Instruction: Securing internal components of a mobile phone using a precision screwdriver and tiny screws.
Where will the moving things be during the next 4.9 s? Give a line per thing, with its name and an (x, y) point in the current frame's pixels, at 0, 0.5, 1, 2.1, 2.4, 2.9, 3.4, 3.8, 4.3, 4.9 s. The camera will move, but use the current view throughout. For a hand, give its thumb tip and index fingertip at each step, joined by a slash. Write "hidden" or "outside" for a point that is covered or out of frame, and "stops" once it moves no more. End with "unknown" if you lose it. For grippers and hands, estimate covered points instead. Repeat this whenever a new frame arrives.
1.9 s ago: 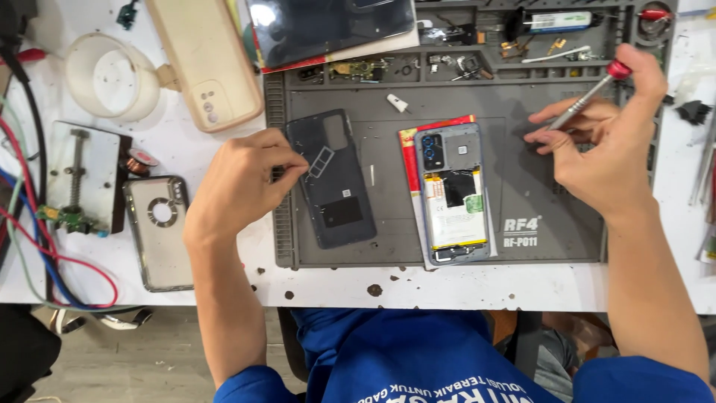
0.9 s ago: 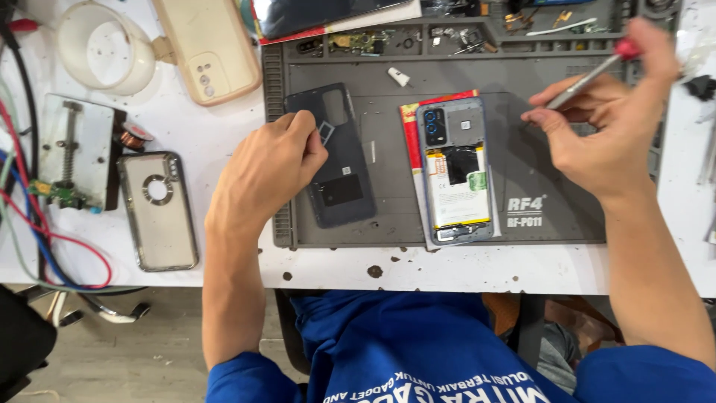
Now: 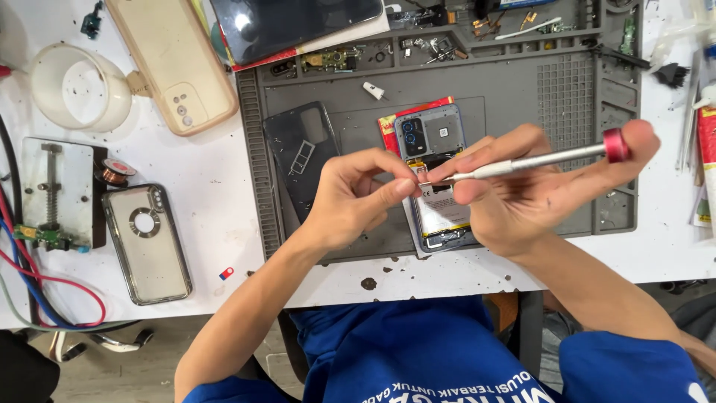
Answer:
silver precision screwdriver with red cap: (528, 163) (515, 166) (521, 157) (496, 173) (496, 172) (491, 179) (498, 164) (513, 139) (469, 130) (466, 147)
left hand: (409, 183)/(411, 184) (401, 169)/(408, 182) (401, 172)/(394, 178) (392, 165)/(409, 179) (394, 162)/(411, 178) (395, 168)/(407, 183) (423, 195)/(414, 196) (419, 159)/(438, 164) (387, 160)/(419, 152) (288, 178)/(292, 175)
right hand: (456, 180)/(636, 151) (446, 169)/(589, 144) (452, 160)/(603, 128) (434, 175)/(439, 170) (438, 174)/(455, 166) (446, 169)/(562, 177) (451, 186)/(552, 123) (468, 151)/(562, 104) (450, 137)/(499, 99) (466, 152)/(491, 125)

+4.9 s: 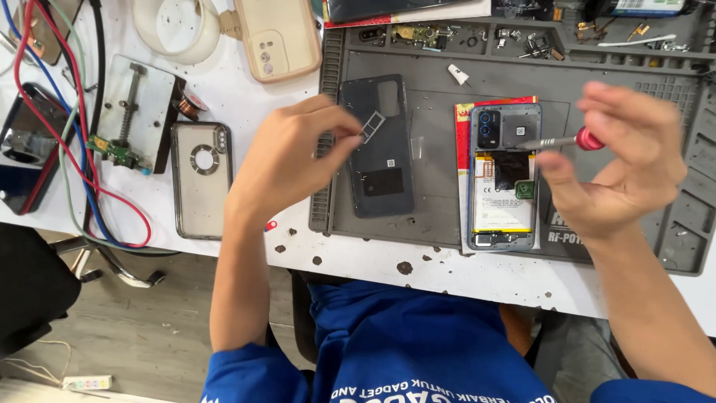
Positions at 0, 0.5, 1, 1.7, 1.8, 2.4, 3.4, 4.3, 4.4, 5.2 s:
silver precision screwdriver with red cap: (556, 142) (567, 147) (573, 136) (569, 141) (549, 134) (517, 125) (629, 166) (597, 126) (588, 127) (599, 139)
left hand: (361, 140)/(365, 137) (361, 144)/(355, 145) (424, 140)/(428, 142) (462, 158)/(456, 158) (461, 158)/(460, 150) (469, 145)/(462, 160) (487, 159)/(491, 171) (497, 144)/(521, 142) (499, 144)/(522, 141) (344, 137)/(346, 135)
right hand: (554, 148)/(593, 123) (548, 140)/(584, 127) (578, 149)/(584, 134) (545, 155)/(574, 149) (529, 154)/(555, 143) (512, 156)/(533, 119) (558, 166)/outside (575, 130)/(665, 94) (569, 131)/(650, 94) (610, 143)/(662, 134)

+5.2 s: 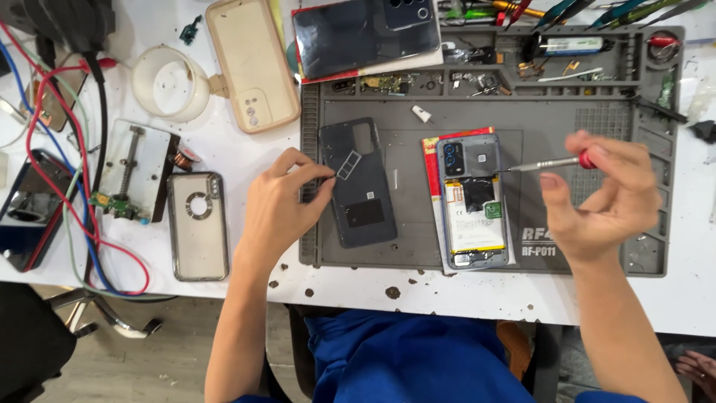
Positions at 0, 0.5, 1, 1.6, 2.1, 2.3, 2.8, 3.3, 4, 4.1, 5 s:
silver precision screwdriver with red cap: (546, 165) (542, 165) (544, 159) (534, 157) (534, 158) (530, 158) (534, 156) (508, 161) (547, 221) (543, 223) (540, 124)
left hand: (329, 178)/(330, 176) (330, 173)/(321, 179) (356, 159)/(349, 174) (460, 161)/(443, 173) (434, 157)/(417, 166) (446, 172)/(441, 172) (449, 182)/(451, 186) (427, 159)/(422, 188) (407, 132)/(367, 156) (403, 132)/(362, 157) (432, 161)/(429, 162)
right hand: (555, 167)/(594, 157) (546, 163)/(575, 152) (542, 154)/(571, 144) (528, 158)/(551, 146) (530, 157)/(563, 151) (523, 160)/(555, 148) (503, 165)/(555, 131) (542, 153)/(516, 128) outside/(581, 228) (710, 218)/(572, 236) (529, 129)/(635, 66)

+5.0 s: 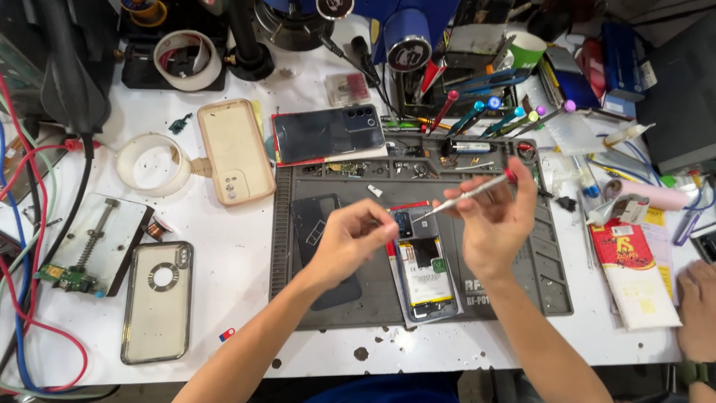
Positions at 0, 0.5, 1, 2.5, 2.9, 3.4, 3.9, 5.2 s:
silver precision screwdriver with red cap: (468, 195) (464, 246) (495, 242) (425, 221) (413, 224) (422, 229) (421, 229) (428, 229)
left hand: (396, 224)/(393, 225) (404, 236)/(407, 239) (413, 246)/(416, 253) (380, 239)/(396, 242) (381, 242)/(395, 241) (303, 215)/(308, 213) (293, 216)/(298, 225) (364, 217)/(357, 215)
right hand: (461, 198)/(515, 158) (448, 253)/(520, 241) (455, 245)/(537, 228) (405, 231)/(440, 192) (401, 232)/(421, 200) (425, 221)/(430, 213) (428, 224)/(425, 220) (416, 240)/(425, 219)

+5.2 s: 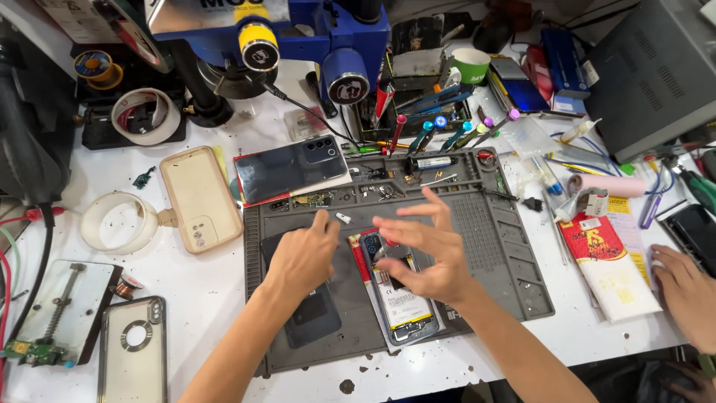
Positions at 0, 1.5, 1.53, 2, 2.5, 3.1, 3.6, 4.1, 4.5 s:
silver precision screwdriver with red cap: (384, 249) hidden hidden hidden (397, 242) (423, 227) (450, 200) (429, 195) (426, 194)
right hand: (374, 261)/(378, 239) (389, 293)/(401, 214) (395, 295)/(406, 215) (391, 292)/(402, 222) (382, 261)/(409, 222) (394, 241)/(461, 194) (420, 210)/(485, 169) (415, 204)/(439, 166) (414, 206)/(435, 168)

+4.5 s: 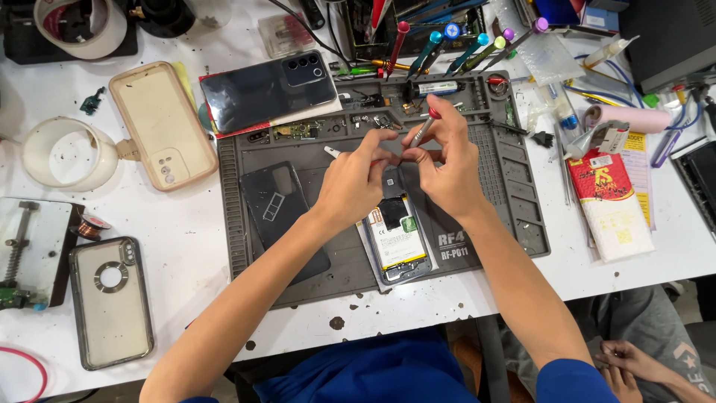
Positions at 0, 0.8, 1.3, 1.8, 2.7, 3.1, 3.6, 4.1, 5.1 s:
silver precision screwdriver with red cap: (422, 131) (416, 152) (422, 146) (424, 149) (419, 152) (421, 147) (425, 148) (422, 152) (418, 175)
left hand: (379, 166)/(395, 139) (395, 190)/(386, 154) (396, 190)/(373, 169) (396, 189)/(377, 163) (399, 196)/(375, 168) (399, 194)/(376, 165) (401, 190)/(380, 165) (397, 195)/(372, 177) (360, 201)/(355, 155)
right hand: (407, 145)/(433, 99) (410, 145)/(416, 117) (418, 148)/(427, 126) (419, 144)/(430, 125) (427, 140)/(433, 123) (416, 144)/(430, 128) (421, 138)/(436, 124) (415, 147)/(425, 123) (406, 192)/(407, 151)

